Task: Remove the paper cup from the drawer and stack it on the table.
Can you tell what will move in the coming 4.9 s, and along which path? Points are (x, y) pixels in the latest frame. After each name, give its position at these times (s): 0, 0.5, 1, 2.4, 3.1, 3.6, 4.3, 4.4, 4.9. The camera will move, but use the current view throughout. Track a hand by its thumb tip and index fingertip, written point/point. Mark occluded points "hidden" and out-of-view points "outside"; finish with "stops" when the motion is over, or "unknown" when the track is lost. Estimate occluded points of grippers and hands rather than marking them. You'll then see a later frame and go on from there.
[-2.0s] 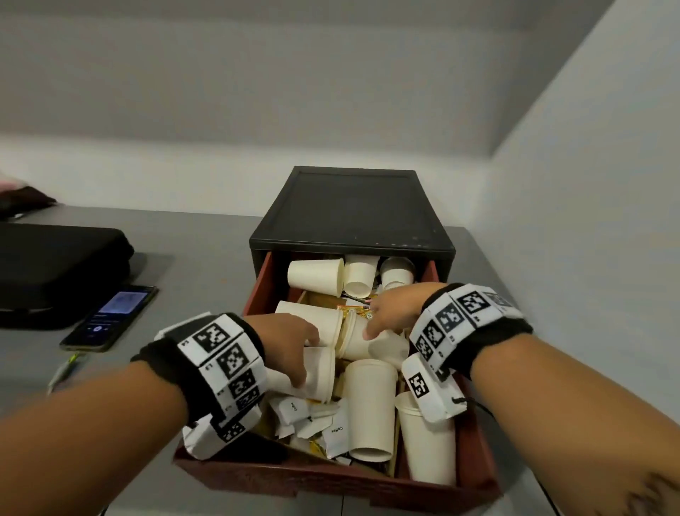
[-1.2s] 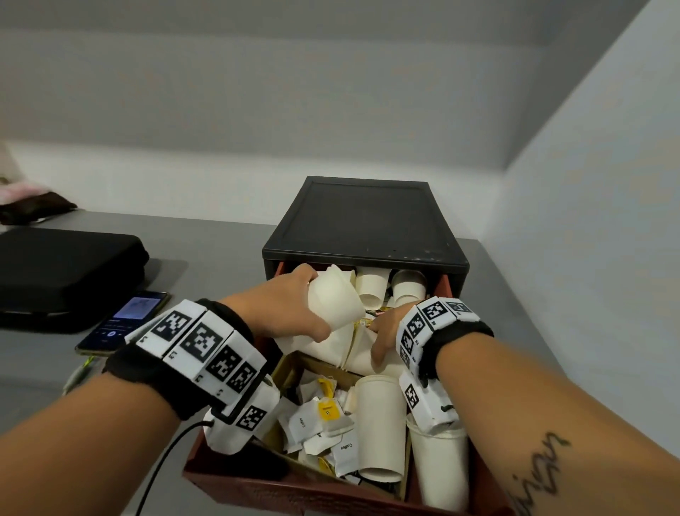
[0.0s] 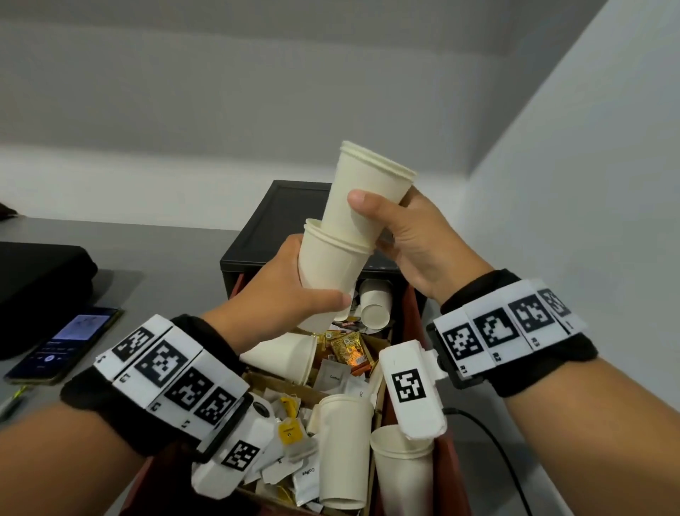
white paper cup: (329, 271) (382, 222) (501, 265) (505, 336) (502, 345) stops
white paper cup: (365, 197) (385, 192) (503, 244) (505, 327) hidden hidden hidden hidden hidden
white paper cup: (344, 451) (344, 451) (349, 454) (390, 310) (489, 270) (520, 297) (499, 298) (505, 297) (531, 208)
white paper cup: (403, 471) (403, 471) (403, 471) (403, 471) (403, 471) (403, 471) (395, 429) (395, 413) (442, 301)
left hand: (354, 295)/(325, 239) (404, 245)/(375, 186) (369, 418)/(325, 427) (405, 320)/(395, 297) (391, 399)/(367, 404) (383, 491)/(368, 491) (405, 462)/(393, 421) (402, 452)/(391, 418) (465, 328)/(457, 285)
right hand: (351, 197)/(358, 178) (361, 208)/(362, 189) (472, 250)/(488, 235) (509, 335)/(518, 346) (465, 258)/(457, 240) (489, 285)/(488, 267) (468, 288)/(466, 272) (474, 289)/(472, 268) (500, 216)/(495, 188)

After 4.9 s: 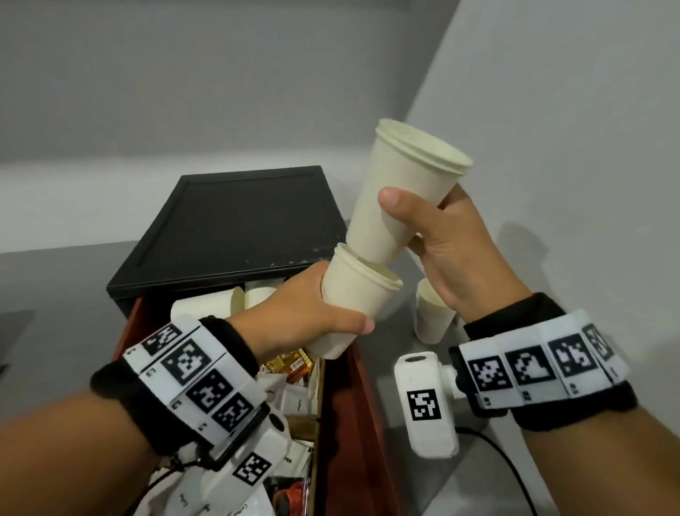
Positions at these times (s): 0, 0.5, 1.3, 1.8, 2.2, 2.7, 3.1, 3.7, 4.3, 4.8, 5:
white paper cup: (402, 191) (384, 272) (472, 347) (472, 348) (452, 352) stops
white paper cup: (351, 300) (378, 295) (467, 358) (468, 360) (460, 359) stops
white paper cup: hidden hidden (214, 387) (228, 382) (276, 333) (342, 275) (332, 237) (314, 232) (317, 209) (266, 152) (275, 218)
white paper cup: (207, 306) (207, 306) (207, 306) (207, 306) (207, 306) (207, 306) (219, 312) (225, 311) (236, 308) (295, 257) (300, 255)
left hand: (377, 326)/(370, 275) (399, 313)/(379, 254) (205, 402)/(210, 352) (211, 420)/(223, 365) (281, 367)/(276, 316) (372, 305)/(362, 240) (224, 334)/(212, 308) (212, 320)/(220, 293) (232, 346)/(217, 300) (326, 298)/(309, 236) (339, 287)/(316, 226)
right hand: (384, 200)/(384, 164) (363, 305)/(365, 252) (437, 371)/(473, 351) (456, 396)/(471, 359) (493, 347)/(498, 348) (339, 270)/(339, 228) (356, 234)/(353, 192) (352, 243)/(345, 201) (352, 221)/(354, 180) (287, 206)/(312, 144) (297, 275)/(317, 200)

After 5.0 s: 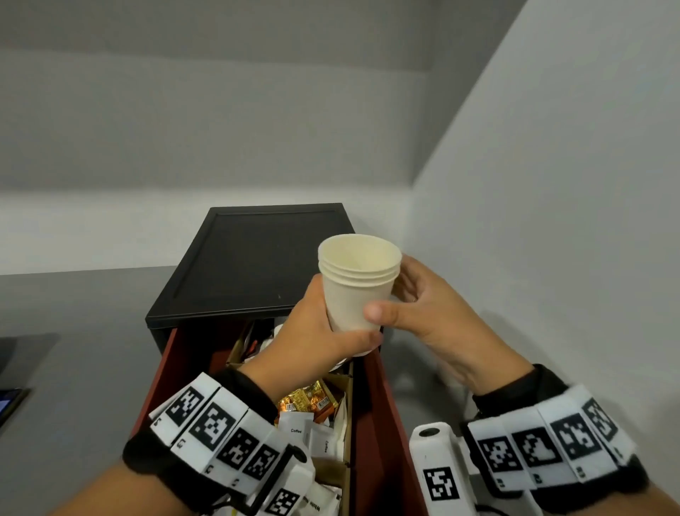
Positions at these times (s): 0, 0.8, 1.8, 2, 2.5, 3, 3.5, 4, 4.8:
white paper cup: (359, 279) (419, 349) (412, 358) stops
white paper cup: (356, 303) (418, 361) (410, 369) stops
white paper cup: (295, 332) (296, 329) (281, 364) (306, 364) (409, 332) (463, 319) (468, 335) (456, 288) (417, 313)
white paper cup: (335, 337) (335, 337) (335, 337) (335, 337) (336, 338) (337, 338) (337, 339) (338, 369) (409, 335)
left hand: (387, 334)/(360, 271) (313, 341)/(285, 334) (293, 377)/(271, 376) (314, 393)/(296, 369) (417, 379)/(400, 313) (343, 333)/(321, 331) (354, 342)/(329, 345) (345, 402)/(336, 350) (413, 363)/(402, 296)
right hand: (359, 324)/(364, 248) (385, 365)/(419, 337) (400, 432)/(414, 404) (419, 392)/(413, 374) (403, 343)/(392, 292) (462, 318)/(450, 284) (468, 333)/(459, 302) (461, 296)/(452, 253) (395, 345)/(399, 285)

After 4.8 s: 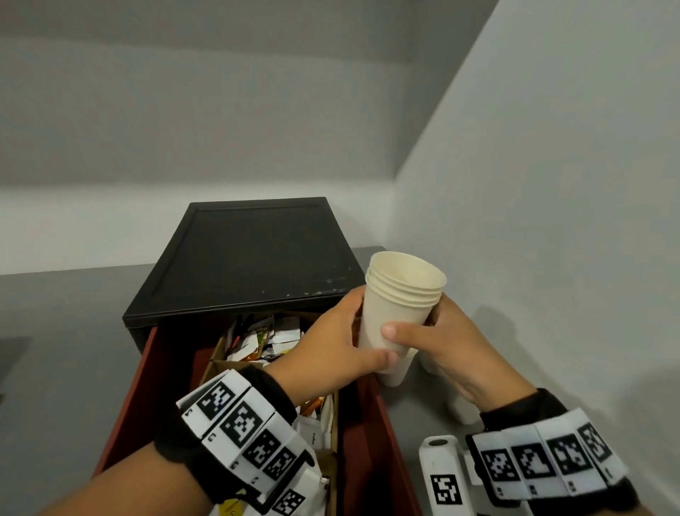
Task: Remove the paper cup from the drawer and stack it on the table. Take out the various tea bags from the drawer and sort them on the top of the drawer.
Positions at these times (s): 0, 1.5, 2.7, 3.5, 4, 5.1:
white paper cup: (399, 303) (423, 378) stops
white paper cup: (392, 325) (421, 386) stops
bunch of white and black sachets: hidden (289, 341) (289, 341) (296, 361) (287, 361) (290, 387)
left hand: (396, 353)/(385, 287) (276, 359)/(270, 358) (249, 392)/(249, 398) (289, 336)/(269, 345) (290, 333)/(291, 339) (255, 391)/(258, 370)
right hand: (378, 335)/(382, 276) (436, 477)/(435, 450) (286, 358)/(297, 359) (284, 331)/(296, 343) (277, 322)/(268, 334) (300, 377)/(297, 357)

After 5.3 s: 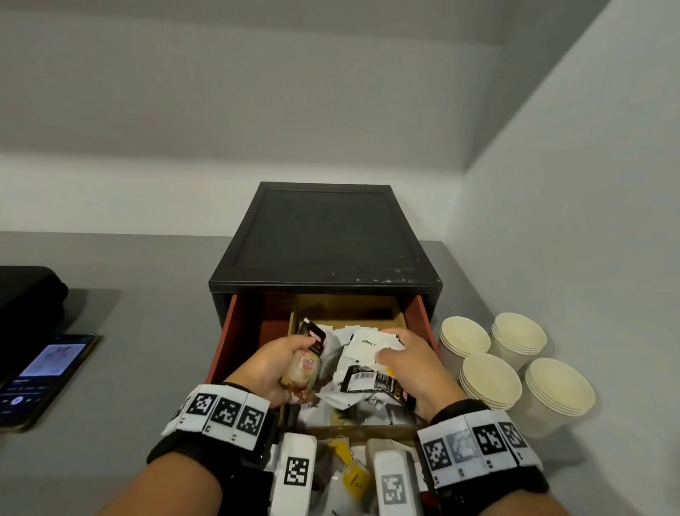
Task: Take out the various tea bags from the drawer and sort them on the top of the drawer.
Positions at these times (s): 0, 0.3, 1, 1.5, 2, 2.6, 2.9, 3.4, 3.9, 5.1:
bunch of white and black sachets: (356, 369) (362, 367) (354, 335) (352, 316) (341, 291) (332, 264) (329, 266) (286, 251) (282, 251) (288, 253)
small off-white paper sachets: (371, 346) (380, 330) (360, 295) (365, 274) (354, 254) (377, 226) (375, 234) (387, 242) stops
handful of white sachets: hidden hidden hidden hidden hidden hidden hidden (340, 327) (329, 333) (308, 334)
orange and red creamer packet: (302, 371) (306, 406) stops
left hand: (314, 344)/(320, 357) (319, 339)/(316, 329) (355, 306)/(355, 297) (355, 293)/(355, 274) (338, 273)/(335, 257) (328, 246)/(328, 236) (322, 246)/(321, 238) (282, 233)/(282, 226) (280, 235)/(281, 233) (280, 234)/(284, 228)
right hand: (378, 356)/(375, 334) (385, 336)/(386, 311) (361, 304)/(360, 282) (370, 263)/(358, 269) (349, 248)/(352, 248) (384, 218)/(388, 221) (380, 228)/(387, 226) (395, 241)/(408, 227) (338, 332)/(341, 327) (293, 343)/(307, 329)

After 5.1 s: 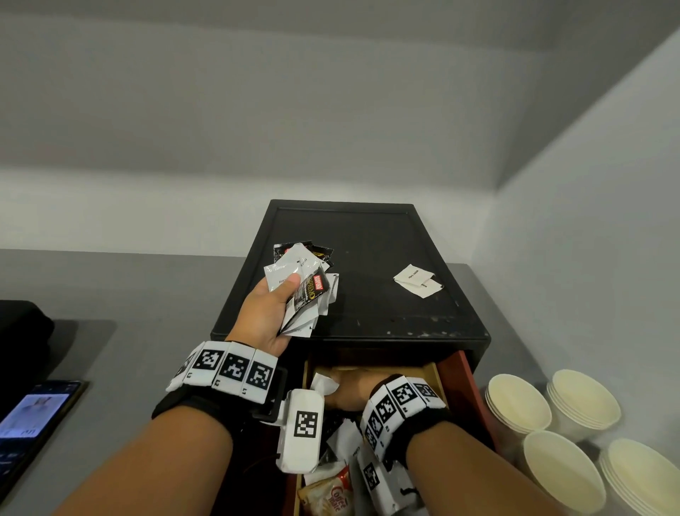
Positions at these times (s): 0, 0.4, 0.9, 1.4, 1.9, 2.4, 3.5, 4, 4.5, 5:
bunch of white and black sachets: (302, 286) (300, 287) (300, 286) (301, 287) (331, 324) (362, 422) (280, 388) (264, 382) (272, 380) (291, 387)
handful of white sachets: (325, 385) (330, 385) (384, 421) (396, 405) (374, 349) (368, 415) hidden hidden hidden hidden
tea bag with yellow tag: hidden hidden hidden hidden hidden hidden (400, 382) (345, 389) hidden hidden
left hand: (296, 274)/(300, 265) (296, 274)/(302, 264) (296, 273)/(301, 262) (297, 276)/(301, 266) (337, 324)/(343, 305) (357, 387)/(363, 378) (275, 368)/(274, 355) (255, 359)/(258, 350) (262, 359)/(262, 347) (283, 365)/(279, 347)
right hand: (309, 401)/(323, 377) (333, 405)/(334, 394) (373, 438)/(373, 422) (381, 414)/(392, 417) (358, 338)/(357, 340) (343, 414)/(374, 371) (419, 361)/(397, 358) (367, 379)/(346, 366) (330, 392)/(333, 395) (298, 391)/(311, 349)

